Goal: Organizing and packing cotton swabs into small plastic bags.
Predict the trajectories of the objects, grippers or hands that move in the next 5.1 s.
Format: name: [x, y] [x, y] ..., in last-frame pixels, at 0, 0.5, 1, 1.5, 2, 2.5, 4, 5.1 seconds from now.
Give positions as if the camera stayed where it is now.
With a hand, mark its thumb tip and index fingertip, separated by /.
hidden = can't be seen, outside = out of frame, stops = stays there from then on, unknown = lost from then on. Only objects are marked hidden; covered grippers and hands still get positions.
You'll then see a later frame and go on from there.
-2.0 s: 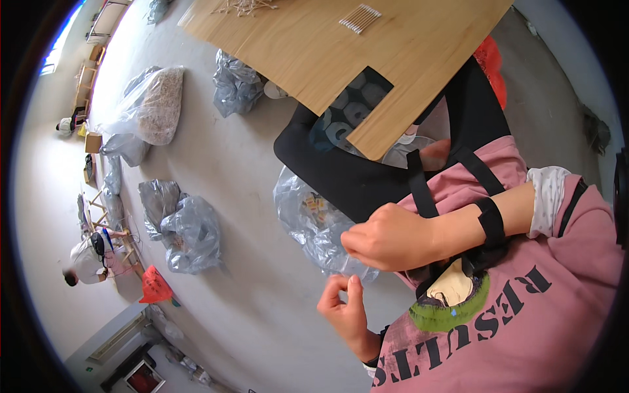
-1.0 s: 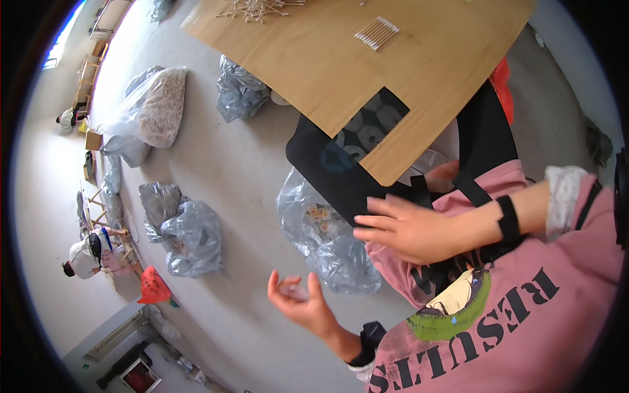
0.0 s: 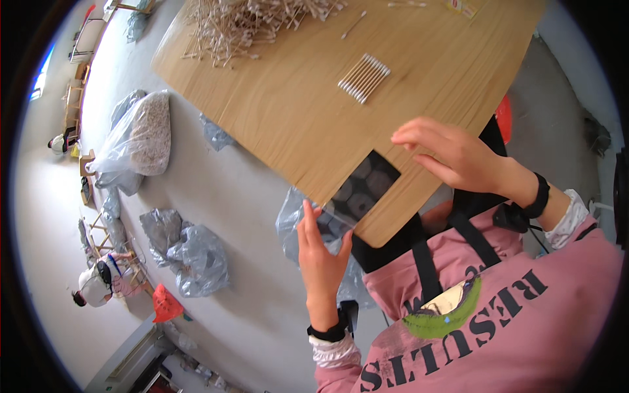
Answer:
small clear plastic bag: [336, 218] [335, 214] [335, 210] [334, 205] stops
row of cotton swabs: [364, 79] [369, 105] [392, 108] [394, 136] [386, 135] stops
loose handful of cotton swabs: hidden hidden [331, 19] [363, 88] [347, 93] [360, 98] [358, 119] [369, 107]
left hand: [350, 234]/[304, 198] [383, 180]/[346, 136] [394, 128]/[381, 101] [393, 150]/[389, 133] unknown
right hand: [426, 158]/[402, 140] [392, 111]/[357, 86] [336, 29]/[334, 12] [402, 84]/[401, 80] [381, 76]/[348, 70] [374, 93]/[347, 86] [375, 109]/[373, 104] [395, 95]/[395, 94]

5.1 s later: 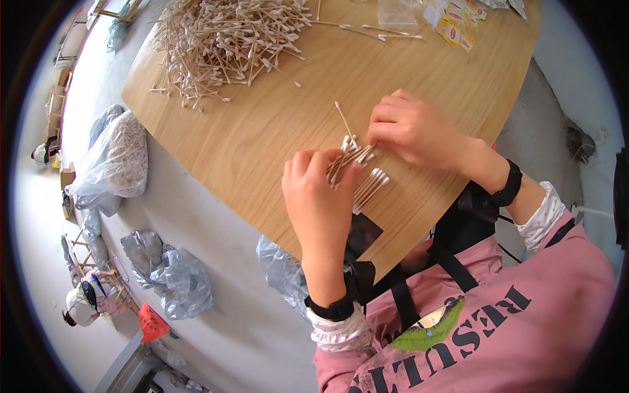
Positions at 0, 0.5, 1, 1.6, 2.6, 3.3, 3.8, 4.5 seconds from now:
row of cotton swabs: [370, 190] [370, 190] [363, 186] [371, 184] [365, 177] [361, 182] stops
loose handful of cotton swabs: [349, 157] [354, 163] [345, 182] hidden hidden hidden hidden hidden
left hand: [344, 164]/[333, 158] [346, 178]/[343, 170] [350, 181]/[336, 169] [424, 194]/[356, 170] [408, 185]/[327, 163] [314, 208]/[309, 181] [321, 212]/[317, 178] [390, 206]/[337, 178]
right hand: [378, 143]/[379, 142] [373, 117]/[369, 116] [343, 158]/[337, 155] [401, 39]/[393, 34] [368, 147]/[359, 147] [390, 165]/[378, 145] [400, 163]/[392, 148] [391, 153]/[381, 142]

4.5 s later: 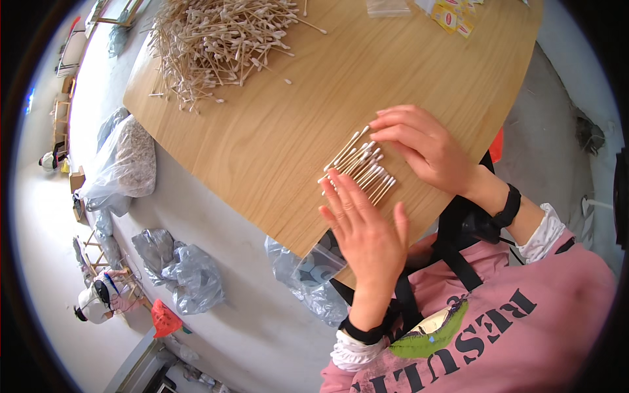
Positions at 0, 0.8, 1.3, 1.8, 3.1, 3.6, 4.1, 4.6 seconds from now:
row of cotton swabs: [360, 174] [362, 174] [363, 174] [356, 168] [366, 172] [365, 176] [370, 184] [370, 184]
single cotton swab: hidden hidden hidden hidden [359, 144] [534, 108] hidden hidden
right hand: [392, 146]/[381, 136] [401, 112]/[393, 104] unknown

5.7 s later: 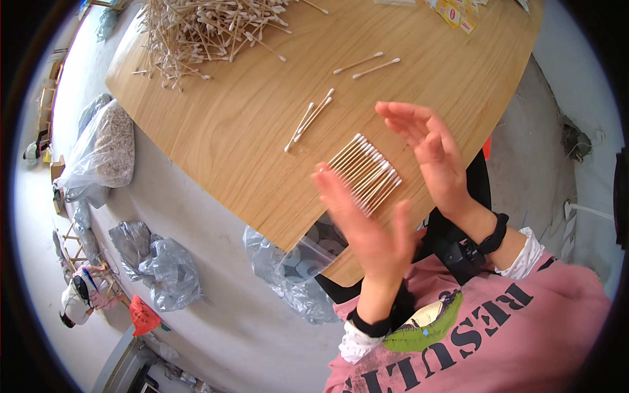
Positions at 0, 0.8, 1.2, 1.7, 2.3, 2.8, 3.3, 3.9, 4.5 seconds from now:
row of cotton swabs: [364, 175] [354, 175] [359, 163] [362, 170] [356, 173] [357, 169] [358, 165] [359, 166] hidden
single cotton swab: hidden hidden [387, 121] [510, 99] hidden hidden hidden hidden hidden
single cotton swab: hidden hidden hidden hidden hidden [343, 162] [520, 127] hidden hidden
left hand: [406, 211]/[326, 175] [435, 203]/[383, 171] [438, 197]/[372, 156] [401, 197]/[322, 156] [415, 203]/[346, 181] unknown
right hand: [435, 137]/[390, 105] [356, 158]/[357, 155] [411, 130]/[410, 122] [519, 114]/[516, 101] [359, 156]/[360, 151] [372, 156]/[372, 148] [533, 129]/[533, 123] [405, 167]/[401, 174] [401, 158]/[398, 165]

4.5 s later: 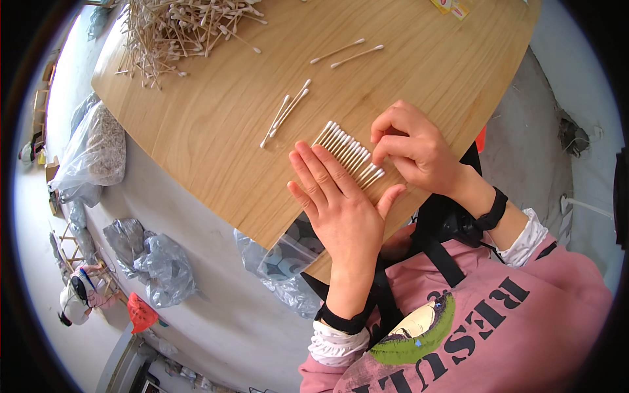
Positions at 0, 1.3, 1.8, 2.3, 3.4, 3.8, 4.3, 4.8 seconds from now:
right hand: [388, 150]/[385, 158] [379, 140]/[370, 148] [378, 140]/[367, 146] [390, 156]/[396, 164] [393, 143]/[381, 153] [380, 141]/[372, 147] [381, 137]/[366, 144] [378, 134]/[360, 138]

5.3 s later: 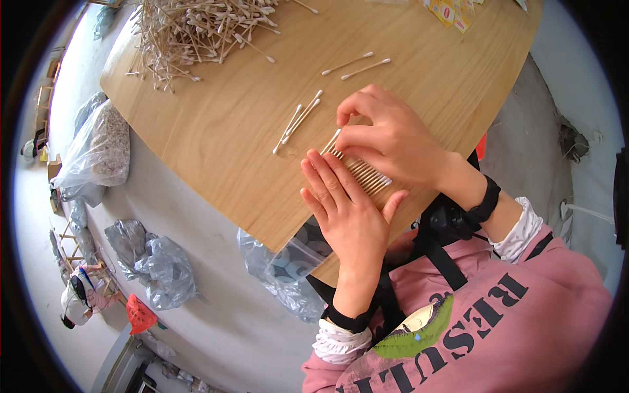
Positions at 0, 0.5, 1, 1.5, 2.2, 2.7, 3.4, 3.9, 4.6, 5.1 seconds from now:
row of cotton swabs: [360, 169] [364, 179] [366, 193] [366, 193] [379, 186] [372, 195] [372, 195] [367, 194] [348, 206] [338, 207]
single cotton swab: hidden hidden hidden hidden [369, 174] [513, 118] hidden hidden hidden hidden
left hand: [406, 189]/[324, 156] [402, 195]/[329, 159] [294, 237]/[275, 187] [316, 246]/[298, 193] [420, 208]/[351, 181] [374, 186]/[321, 149] [334, 244]/[294, 201] [321, 240]/[297, 188] [297, 275]/[270, 231] unknown
right hand: [350, 147]/[350, 143] [355, 141]/[361, 137] [389, 132]/[371, 117] [399, 158]/[378, 142] [381, 164]/[386, 159] [529, 127]/[531, 123] [413, 176]/[387, 140] [385, 167]/[364, 147] [328, 188]/[298, 160] [312, 194]/[285, 170]

